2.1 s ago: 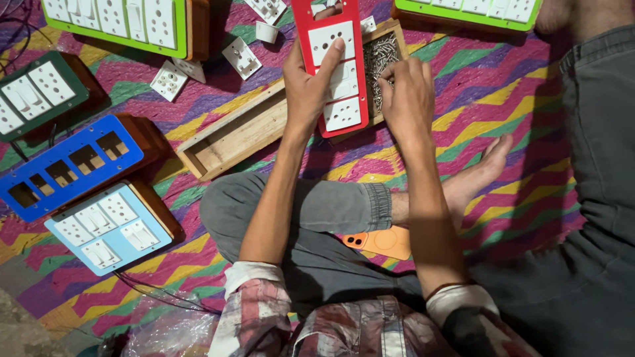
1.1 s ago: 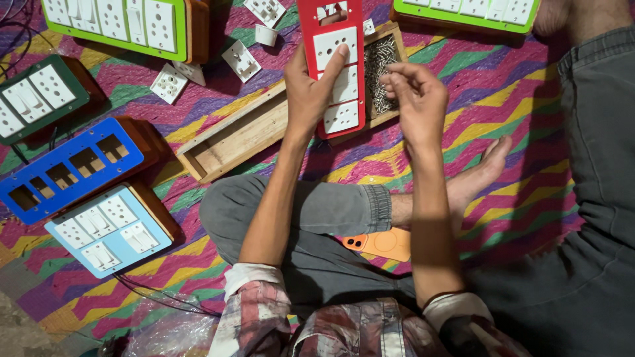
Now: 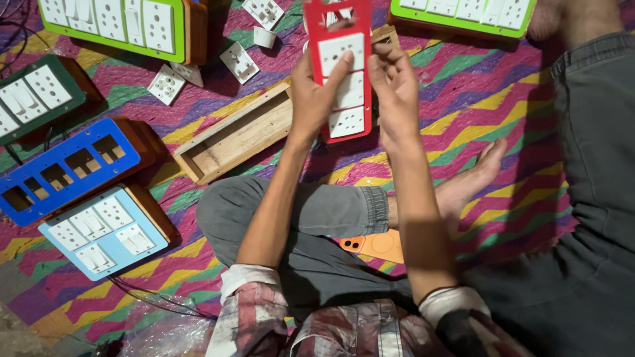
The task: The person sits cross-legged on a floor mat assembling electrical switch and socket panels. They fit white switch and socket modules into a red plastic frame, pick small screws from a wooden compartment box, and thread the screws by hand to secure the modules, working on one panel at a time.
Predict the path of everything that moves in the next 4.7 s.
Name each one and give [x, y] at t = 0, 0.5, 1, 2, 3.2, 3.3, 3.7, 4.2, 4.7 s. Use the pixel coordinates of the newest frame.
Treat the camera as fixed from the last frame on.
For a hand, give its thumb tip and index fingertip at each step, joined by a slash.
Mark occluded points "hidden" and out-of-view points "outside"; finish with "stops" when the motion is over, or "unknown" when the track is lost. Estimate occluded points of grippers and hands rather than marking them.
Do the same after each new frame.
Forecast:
red plastic switch panel: [340, 55] [339, 48] [377, 77] [299, 68] [318, 49] [324, 52] [330, 57] stops
left hand: [348, 58]/[339, 31] [352, 61]/[325, 20] [385, 112]/[366, 54] [284, 40]/[286, 45] [280, 36]/[337, 31] [287, 40]/[339, 32] [295, 42]/[342, 35] stops
right hand: [374, 63]/[375, 53] [386, 70]/[375, 59] [455, 27]/[425, 46] [333, 105]/[335, 92] [375, 74]/[379, 60] [368, 72]/[371, 58] [362, 70]/[365, 62] [352, 66]/[354, 56] [351, 64]/[356, 56]

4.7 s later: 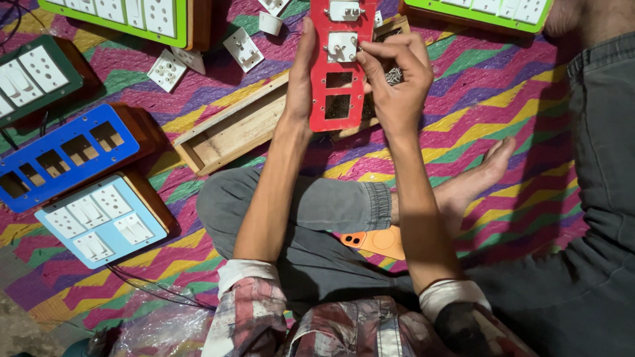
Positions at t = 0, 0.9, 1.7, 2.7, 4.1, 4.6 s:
red plastic switch panel: [340, 46] [338, 45] [336, 44] [338, 27] [187, 43] [239, 18]
left hand: [302, 26]/[351, 27] [296, 27]/[349, 24] [294, 24]/[349, 23] [333, 50]/[299, 4] [201, 21]/[198, 6] [269, 16]/[273, 6]
right hand: [359, 54]/[365, 46] [358, 64]/[372, 49] [358, 64]/[368, 50] [355, 73]/[362, 42] unknown

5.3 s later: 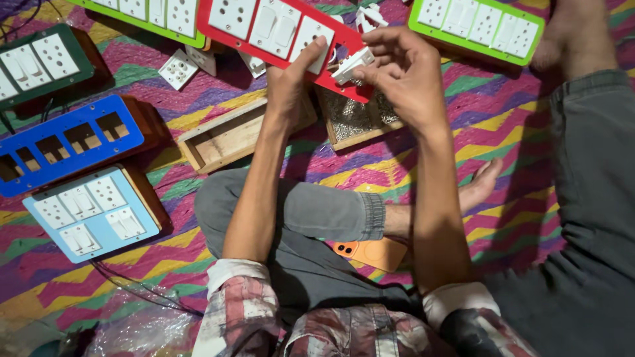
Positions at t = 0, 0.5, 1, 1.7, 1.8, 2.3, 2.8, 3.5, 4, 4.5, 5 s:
red plastic switch panel: [293, 36] [305, 42] [296, 46] [297, 45] [297, 45] [300, 45] [310, 52] [316, 53] [319, 54] [322, 56] [321, 59]
white switch module: [352, 65] [347, 60] [338, 55] [339, 56] [339, 56] [344, 61] [353, 70] [358, 72] stops
small metal screw: hidden hidden hidden hidden hidden [414, 69] [369, 61] [370, 62] [369, 64] hidden hidden
left hand: [318, 45]/[313, 33] [339, 62]/[329, 45] [330, 55]/[317, 38] [331, 60]/[317, 39] [331, 60]/[317, 41] [337, 63]/[326, 47] [349, 74]/[342, 53] [354, 78]/[349, 58] [355, 78]/[352, 61] [356, 80]/[357, 66] [356, 84]/[358, 68]
right hand: [356, 70]/[365, 39] [353, 62]/[364, 31] [388, 95]/[388, 83] [389, 98]/[395, 97] [391, 98]/[397, 97] [417, 74]/[414, 63] [371, 63]/[378, 55] [370, 66]/[377, 62] [368, 67]/[375, 65] [372, 68]/[375, 71] [369, 66]/[382, 62]

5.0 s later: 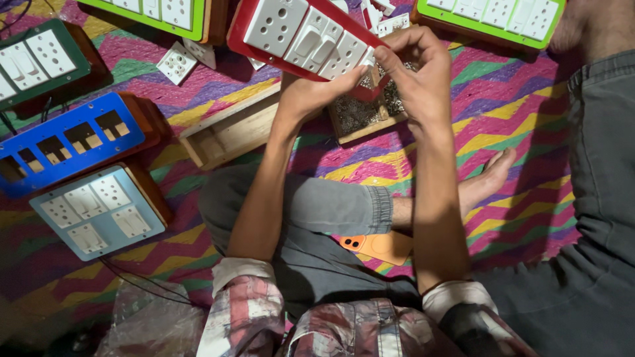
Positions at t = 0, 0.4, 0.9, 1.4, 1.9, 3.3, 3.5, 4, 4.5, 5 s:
red plastic switch panel: [323, 46] [323, 44] [377, 19] [383, 78] [310, 65] [310, 43] [310, 42] [307, 39] [324, 43] [358, 58]
white switch module: [365, 62] [365, 67] [418, 32] [415, 74] hidden hidden hidden hidden hidden [371, 18]
left hand: [361, 71]/[363, 54] [361, 70]/[354, 51] [381, 92]/[373, 76] [391, 118]/[405, 58] [324, 38]/[315, 36] [277, 15]/[316, 13] [278, 17]/[319, 15] [273, 15]/[318, 15] [297, 17]/[339, 10] [336, 36]/[376, 37]
right hand: [374, 52]/[389, 47] [372, 45]/[391, 42] [479, 22]/[468, 20] [466, 24]/[447, 51] [383, 72]/[385, 59] [349, 108]/[348, 97] [350, 104]/[343, 93] [346, 101]/[346, 93] [388, 62]/[388, 61] [396, 35]/[400, 22]

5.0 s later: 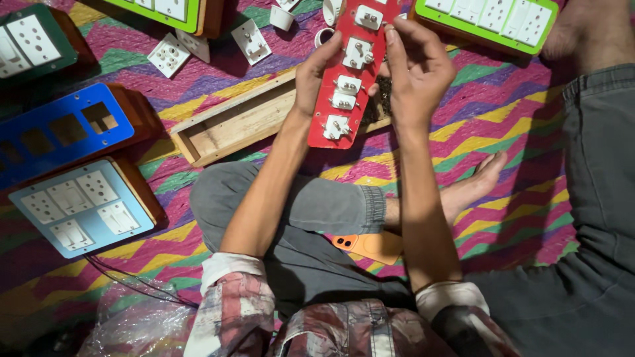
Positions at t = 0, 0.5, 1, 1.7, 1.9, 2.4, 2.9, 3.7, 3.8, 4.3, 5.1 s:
red plastic switch panel: [355, 58] [356, 61] [355, 61] [351, 57] [351, 58] [352, 58] [350, 56] [354, 57] [375, 51] [360, 68] [354, 71]
white switch module: [369, 17] [373, 22] [371, 23] [363, 16] [363, 16] [364, 17] [362, 15] [364, 17] [381, 12] [363, 42] [355, 42]
left hand: [333, 34]/[374, 37] [336, 38]/[375, 41] [332, 38]/[371, 42] [324, 35]/[362, 28] [323, 35]/[362, 28] [323, 37]/[362, 28] [322, 33]/[362, 27] [320, 34]/[361, 24] [325, 35]/[359, 12] [368, 48]/[370, 43] [358, 44]/[361, 37]
right hand: [394, 36]/[399, 22] [390, 35]/[391, 25] [376, 38]/[394, 36] [375, 47]/[399, 20] [374, 49]/[393, 30] [374, 47]/[392, 38] [374, 48]/[386, 42] [395, 44]/[389, 34] [410, 50]/[394, 37] [387, 63]/[379, 52] [391, 83]/[395, 75]

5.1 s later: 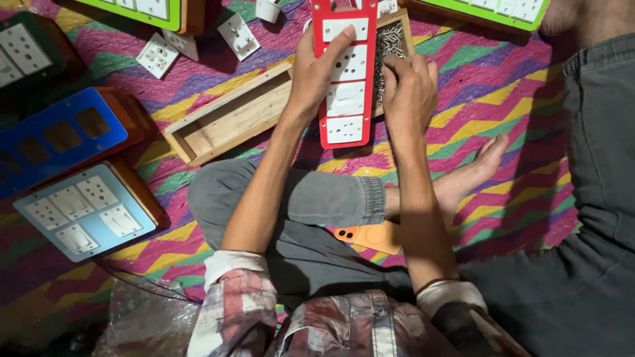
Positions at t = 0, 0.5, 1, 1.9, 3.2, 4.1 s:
red plastic switch panel: [345, 60] [346, 60] [347, 61] [352, 63] [351, 44] [441, 62]
white switch module: [344, 30] [348, 30] [349, 33] [357, 37] hidden hidden
small metal screw: hidden hidden [384, 48] [376, 38] hidden hidden
left hand: [347, 32]/[351, 25] [352, 34]/[354, 29] [354, 35]/[355, 28] [363, 40]/[364, 22] [357, 46]/[344, 11] [379, 99]/[365, 56]
right hand: [386, 70]/[389, 61] [389, 68]/[394, 67] [387, 60]/[392, 44] [374, 45]/[380, 43] [394, 79]/[384, 72] [555, 74]/[487, 50]

